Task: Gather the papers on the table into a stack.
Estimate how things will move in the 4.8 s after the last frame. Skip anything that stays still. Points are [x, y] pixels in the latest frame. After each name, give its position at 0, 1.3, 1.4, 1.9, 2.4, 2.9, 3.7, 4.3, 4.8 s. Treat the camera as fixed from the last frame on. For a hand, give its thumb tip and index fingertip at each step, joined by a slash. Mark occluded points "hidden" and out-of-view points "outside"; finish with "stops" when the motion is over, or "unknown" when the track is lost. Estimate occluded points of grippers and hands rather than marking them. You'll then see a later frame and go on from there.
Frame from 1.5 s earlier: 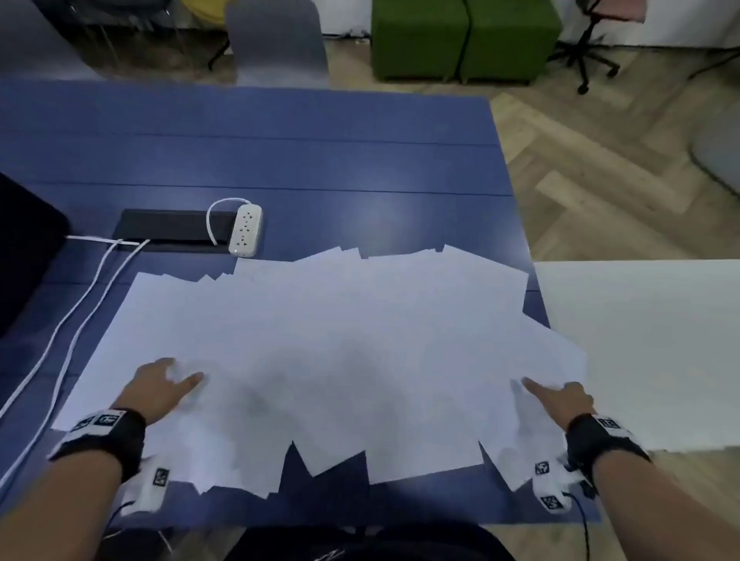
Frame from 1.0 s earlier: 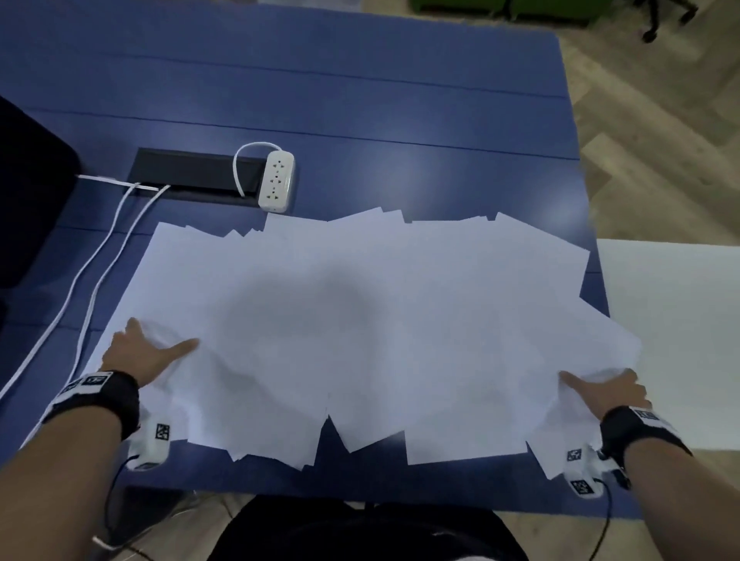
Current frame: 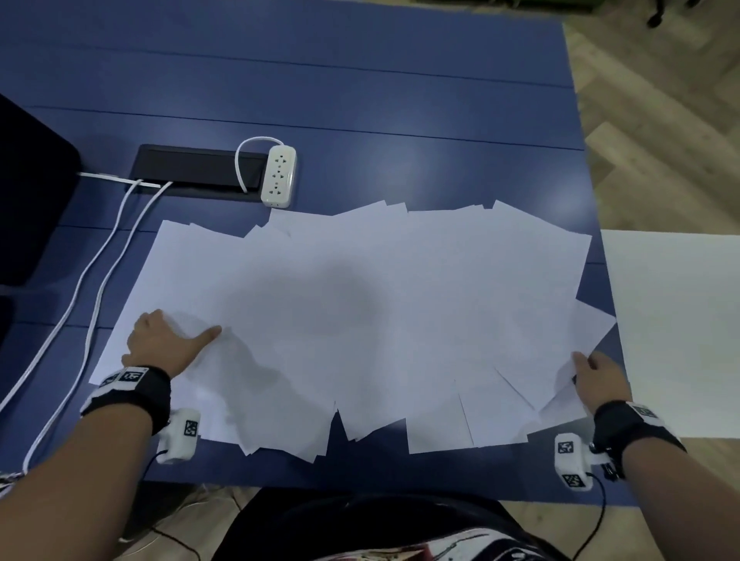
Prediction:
left hand: [224, 327]/[160, 321] [222, 352]/[194, 346] [230, 368]/[217, 363] [258, 380]/[253, 362] [293, 365]/[282, 341] [287, 364]/[283, 348] [288, 370]/[282, 352] [313, 367]/[306, 343] [326, 357]/[316, 334]
right hand: [579, 354]/[577, 376] [506, 327]/[561, 327] [514, 333]/[574, 327] [504, 346]/[550, 323] [479, 339]/[537, 328] [489, 338]/[495, 326] [455, 343]/[452, 330] [435, 327]/[432, 316] [406, 330]/[416, 327]

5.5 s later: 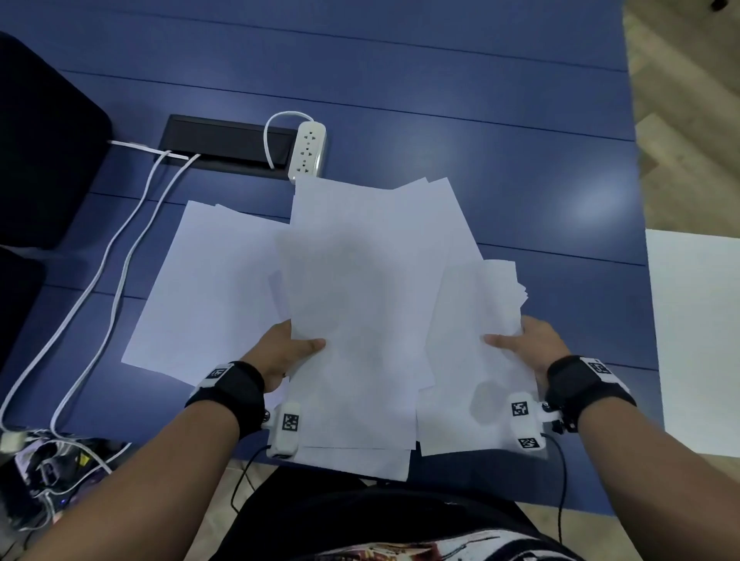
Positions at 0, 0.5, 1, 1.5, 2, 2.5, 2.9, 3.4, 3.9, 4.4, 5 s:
white paper sheets: [376, 324] [373, 327] [369, 323] [372, 327] [374, 327] [367, 331] [334, 317] [364, 321] [366, 322] [377, 324] [401, 299]
left hand: [326, 341]/[324, 327] [317, 344]/[318, 330] [310, 344]/[306, 329] [310, 344]/[308, 331] [310, 345]/[308, 334] [292, 349]/[298, 335] [271, 344]/[275, 330] [286, 347]/[295, 334] [304, 325]/[306, 318] [331, 323]/[330, 310] [344, 297]/[353, 279]
right hand: [485, 339]/[496, 333] [482, 331]/[487, 322] [549, 329]/[542, 325] [524, 334]/[528, 327] [527, 325]/[530, 321] [523, 341]/[526, 336] [607, 341]/[612, 341] [514, 327]/[510, 323] [467, 328]/[465, 325] [478, 341]/[472, 334] [482, 364]/[477, 359]

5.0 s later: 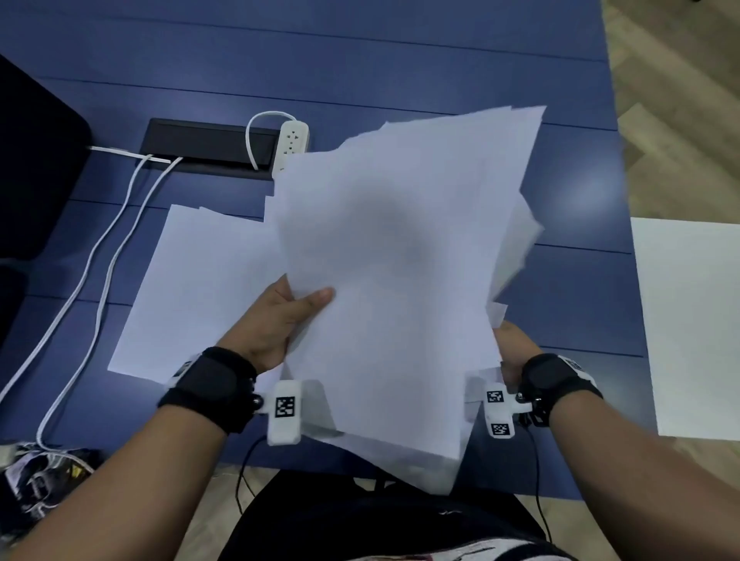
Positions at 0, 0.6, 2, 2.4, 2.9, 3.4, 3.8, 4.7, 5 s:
white paper sheets: [387, 295] [374, 325] [367, 324] [355, 317] [333, 316] [336, 319] [354, 321] [346, 331] [344, 331]
left hand: [328, 295]/[337, 276] [332, 322]/[319, 311] [336, 322]/[327, 299] [350, 321]/[312, 291] [209, 293]/[147, 292] [245, 309]/[227, 305] [301, 309]/[267, 307] [270, 337]/[248, 292] [304, 315]/[274, 315]
right hand: [472, 357]/[467, 353] [501, 291]/[461, 304] [439, 307]/[457, 291] [421, 311]/[451, 310] [414, 314]/[466, 316] [402, 302]/[439, 309] [397, 303]/[427, 311] [374, 311]/[414, 302] [374, 310]/[413, 304]

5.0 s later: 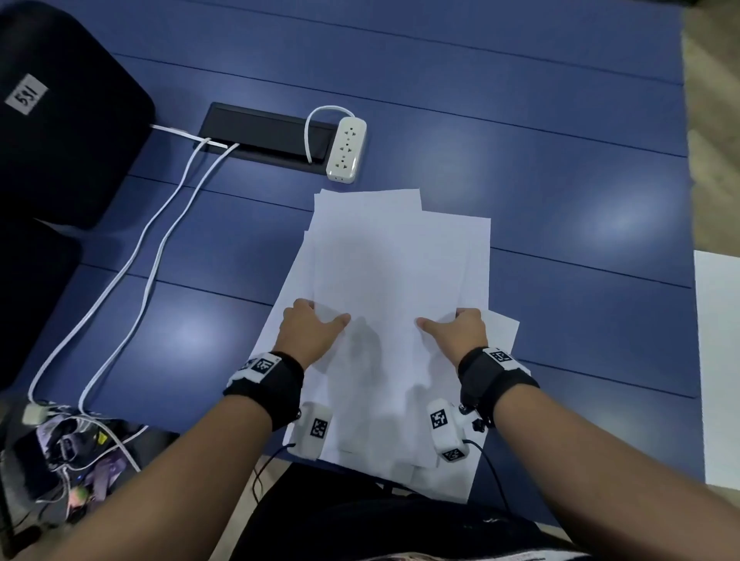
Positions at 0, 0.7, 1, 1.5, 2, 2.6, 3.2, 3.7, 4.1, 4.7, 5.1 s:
white paper sheets: [385, 335] [387, 337] [385, 336] [399, 324] [399, 324] [403, 335] [369, 310] [389, 324] [367, 319] stops
left hand: [347, 315]/[315, 310] [349, 341]/[335, 323] [359, 336]/[334, 316] [365, 330]/[351, 308] [363, 322]/[363, 305] [369, 327]/[368, 318] [317, 314]/[323, 299] [347, 322]/[348, 302] [312, 314]/[309, 301] [313, 319]/[312, 305] [312, 312]/[312, 298]
right hand: [418, 318]/[456, 316] [422, 328]/[449, 334] [415, 336]/[421, 321] [436, 336]/[435, 320] [438, 326]/[434, 308] [440, 324]/[442, 308] [473, 407]/[509, 375] [486, 383]/[496, 359] [463, 326]/[493, 354] [466, 349]/[473, 359] [455, 334]/[484, 338]

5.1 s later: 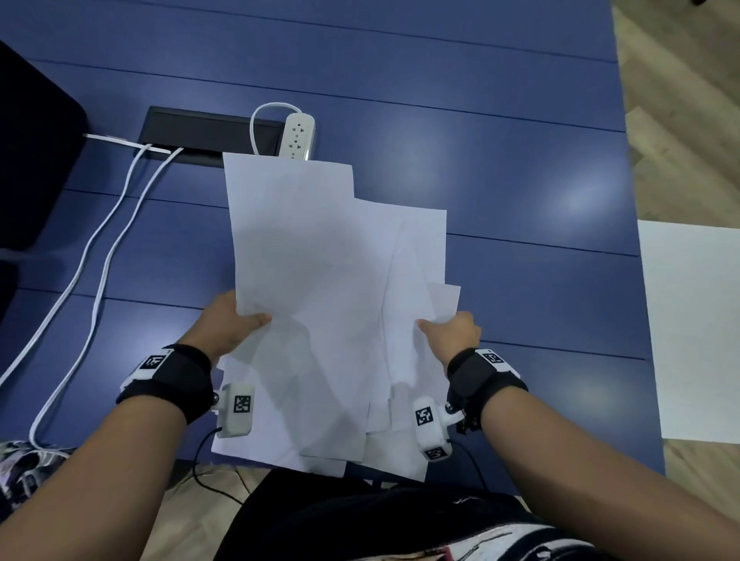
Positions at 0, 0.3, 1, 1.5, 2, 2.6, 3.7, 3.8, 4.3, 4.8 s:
white paper sheets: [332, 316] [335, 314] [325, 312] [285, 288] [257, 288] [277, 306] [378, 313] [381, 309] [413, 312] [380, 310]
left hand: [272, 315]/[272, 300] [282, 313]/[274, 291] [268, 305]/[260, 281] [213, 302]/[213, 282] [189, 312]/[188, 291] [197, 319]/[205, 300] [346, 291]/[340, 283] [320, 273]/[304, 271] [299, 296]/[256, 281] [313, 290]/[289, 302]
right hand: [419, 322]/[449, 323] [406, 317]/[435, 325] [401, 345]/[411, 338] [396, 292]/[425, 282] [399, 293]/[424, 280] [424, 305]/[432, 299] [416, 312]/[416, 300] [429, 308]/[429, 294] [469, 315]/[464, 305] [427, 300]/[436, 292]

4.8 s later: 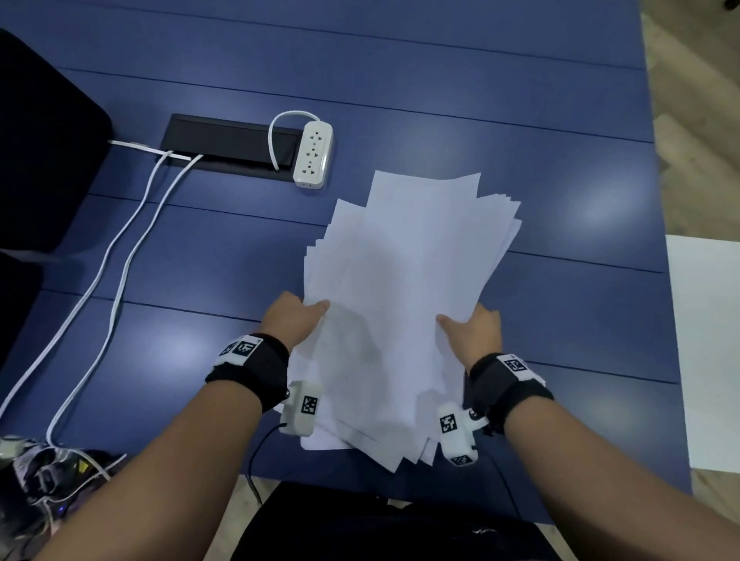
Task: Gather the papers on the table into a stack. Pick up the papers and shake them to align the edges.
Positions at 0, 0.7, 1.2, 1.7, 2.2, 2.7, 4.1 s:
white paper sheets: [393, 322] [385, 319] [379, 327] [390, 318] [413, 253] [463, 107] [542, 128]
left hand: [326, 300]/[302, 310] [341, 318]/[303, 305] [342, 319]/[293, 303] [349, 317]/[341, 302] [338, 302]/[348, 289] [347, 253]/[341, 216] [401, 286]/[409, 255]
right hand: [442, 313]/[452, 305] [424, 329]/[438, 304] [409, 329]/[424, 305] [423, 324]/[437, 302] [464, 305]/[452, 288] [543, 254]/[547, 243] [654, 240]/[732, 280]

